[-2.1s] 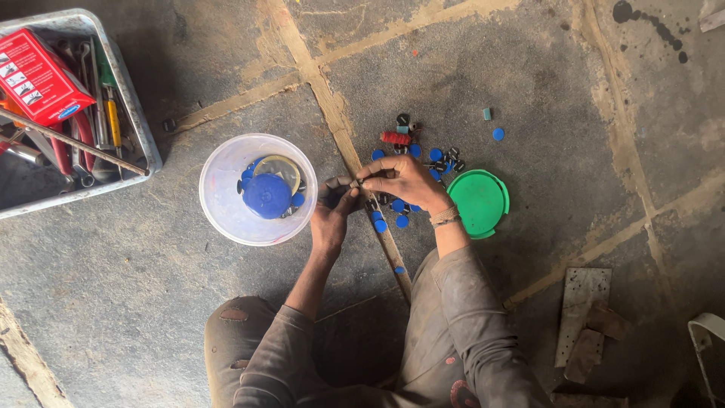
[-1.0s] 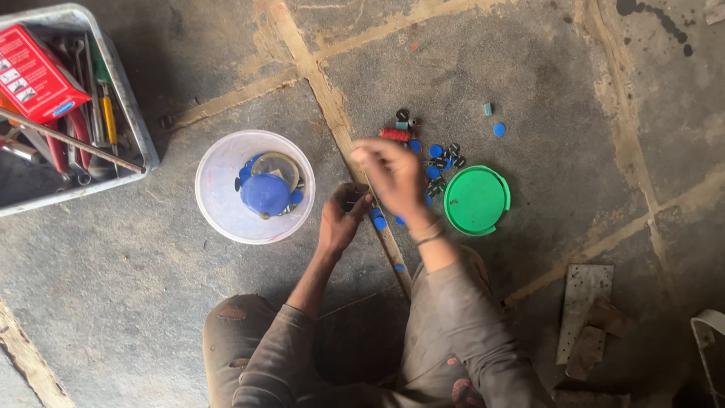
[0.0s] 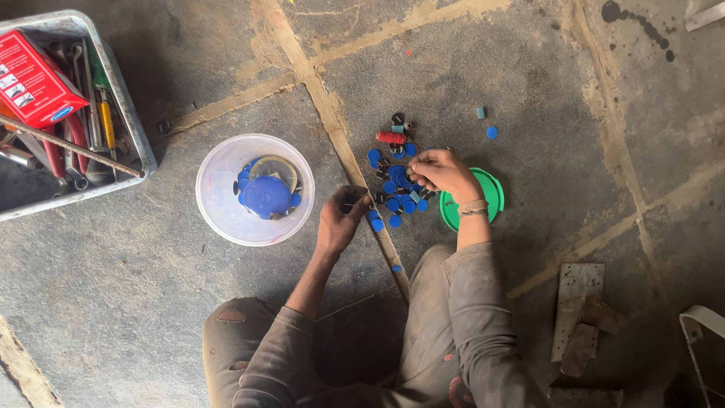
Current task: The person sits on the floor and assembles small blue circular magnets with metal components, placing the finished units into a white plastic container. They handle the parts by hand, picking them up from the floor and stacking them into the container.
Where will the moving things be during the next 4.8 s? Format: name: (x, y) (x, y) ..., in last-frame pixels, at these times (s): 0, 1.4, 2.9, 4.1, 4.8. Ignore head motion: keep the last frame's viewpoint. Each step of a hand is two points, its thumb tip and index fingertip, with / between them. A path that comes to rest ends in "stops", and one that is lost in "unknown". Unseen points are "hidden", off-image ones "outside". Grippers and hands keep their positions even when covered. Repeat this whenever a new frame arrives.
small metal cap: (411, 171) (357, 191) (344, 162) hidden hidden
left hand: (368, 198)/(363, 193) (354, 191)/(357, 182) (362, 194)/(361, 195) (337, 184)/(347, 178) (322, 181)/(344, 172)
right hand: (412, 166)/(410, 167) (360, 200)/(355, 188) (353, 164)/(348, 164) (357, 168)/(356, 168) (403, 168)/(410, 166)

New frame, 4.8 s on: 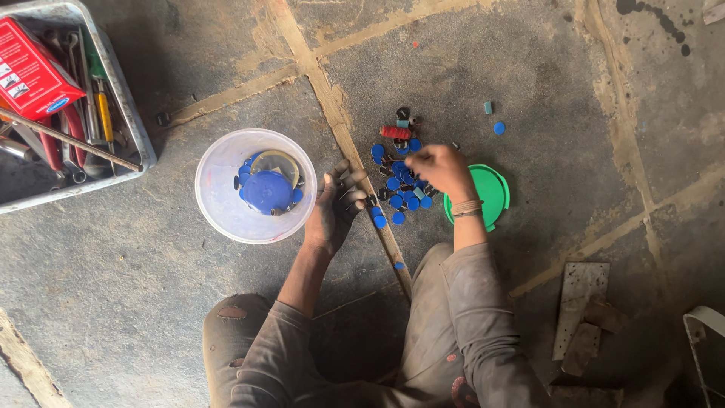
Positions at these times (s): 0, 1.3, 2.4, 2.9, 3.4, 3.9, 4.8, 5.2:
blue round magnet: hidden (396, 165) (370, 177) (371, 178) (302, 199) (295, 192) hidden hidden
blue round magnet with metal cap: hidden hidden hidden hidden hidden hidden (401, 140) (383, 160)
left hand: (325, 175)/(347, 167) (358, 192)/(360, 183) (353, 179)/(354, 173) (340, 177)/(350, 167) (358, 189)/(356, 174) (360, 188)/(364, 188) (365, 188)/(366, 188) (368, 190)/(359, 175)
right hand: (407, 162)/(414, 161) (402, 160)/(411, 160) (370, 192)/(360, 175) (357, 191)/(355, 181) (283, 211)/(285, 189) (373, 140)/(369, 137) (399, 142)/(404, 138) (384, 169)/(382, 166)

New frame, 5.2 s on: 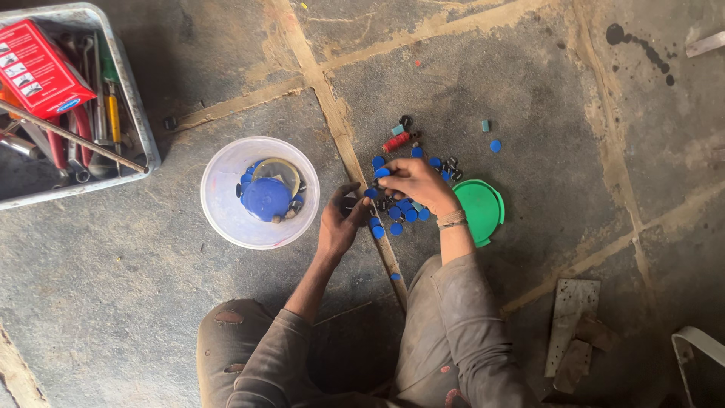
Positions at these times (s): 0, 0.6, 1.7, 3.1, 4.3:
blue round magnet with metal cap: (382, 172) (377, 179) (375, 185) hidden hidden
blue round magnet: (370, 193) (368, 194) hidden hidden (347, 207)
left hand: (366, 200)/(358, 187) (362, 199)/(360, 206) (359, 200)/(359, 198) (354, 197)/(358, 191) (346, 197)/(349, 189)
right hand: (383, 181)/(380, 178) (374, 186)/(374, 182) (367, 194)/(365, 191) (359, 201)/(368, 201) (360, 187)/(361, 192)

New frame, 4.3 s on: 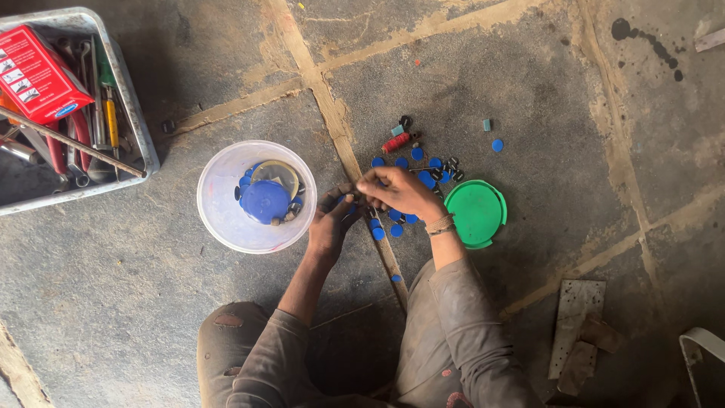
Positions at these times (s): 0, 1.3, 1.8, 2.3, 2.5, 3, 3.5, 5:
blue round magnet with metal cap: hidden (354, 195) (354, 194) (353, 191) (354, 187) (363, 182) (363, 186) (358, 189)
blue round magnet: (348, 207) hidden hidden hidden hidden (353, 193) (355, 193) hidden
left hand: (347, 198)/(350, 189) (343, 196)/(348, 186) (338, 195)/(343, 187) (344, 198)/(338, 175) (349, 199)/(339, 184) (350, 197)/(346, 192) stops

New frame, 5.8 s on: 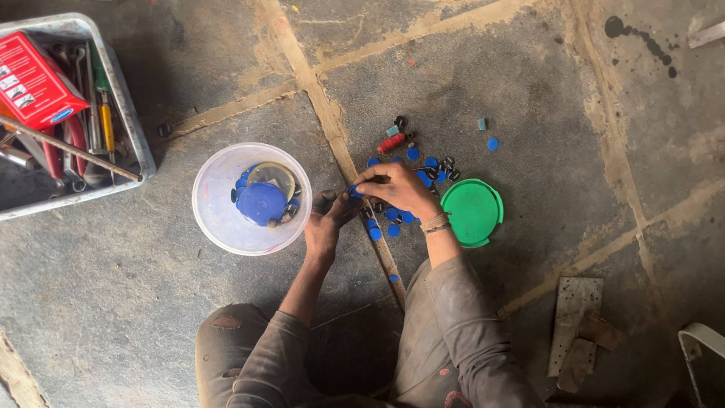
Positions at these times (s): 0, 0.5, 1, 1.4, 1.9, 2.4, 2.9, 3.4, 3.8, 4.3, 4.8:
blue round magnet with metal cap: (356, 190) (363, 186) (358, 190) (353, 191) (361, 186) (363, 184) (356, 188) (354, 184) (324, 198) (260, 218) (260, 218)
left hand: (343, 195)/(344, 194) (342, 195)/(345, 192) (347, 197)/(346, 193) (342, 196)/(343, 193) (340, 195)/(340, 194) (345, 195)/(344, 193) (347, 195)/(351, 194) (343, 194)/(348, 192) (355, 204)/(354, 200) (359, 203)/(358, 200) (361, 203)/(360, 199)
right hand: (360, 190)/(357, 185) (365, 184)/(364, 182) (361, 189)/(357, 184) (357, 193)/(354, 188) (364, 187)/(363, 183) (366, 183)/(364, 182) (360, 188)/(356, 185) (360, 184)/(356, 180) (335, 199)/(333, 184) (362, 159)/(357, 155) (389, 181)/(396, 165)

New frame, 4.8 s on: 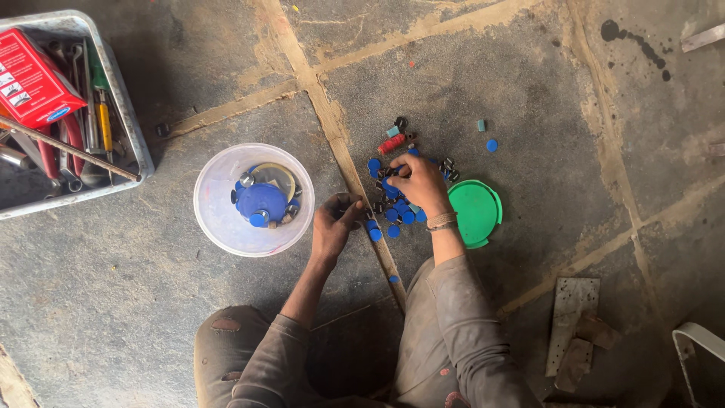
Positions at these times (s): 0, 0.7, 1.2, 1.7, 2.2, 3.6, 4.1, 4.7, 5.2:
blue magnet with dark metal clip: hidden (393, 182) (391, 182) (361, 195) (360, 197) (348, 196) stops
left hand: (360, 204)/(359, 200) (360, 204)/(359, 200) (359, 201)/(355, 199) (359, 203)/(357, 200) (356, 201)/(356, 202) (342, 196)/(342, 197) (353, 200)/(351, 198) (347, 198)/(340, 198) (352, 199)/(345, 200)
right hand: (388, 182)/(394, 165) (389, 189)/(396, 176) (382, 195)/(388, 185) (367, 200)/(368, 191) (361, 211)/(363, 197) (365, 195)/(364, 189) (359, 193)/(356, 191) (386, 200)/(395, 180) (385, 200)/(393, 185)

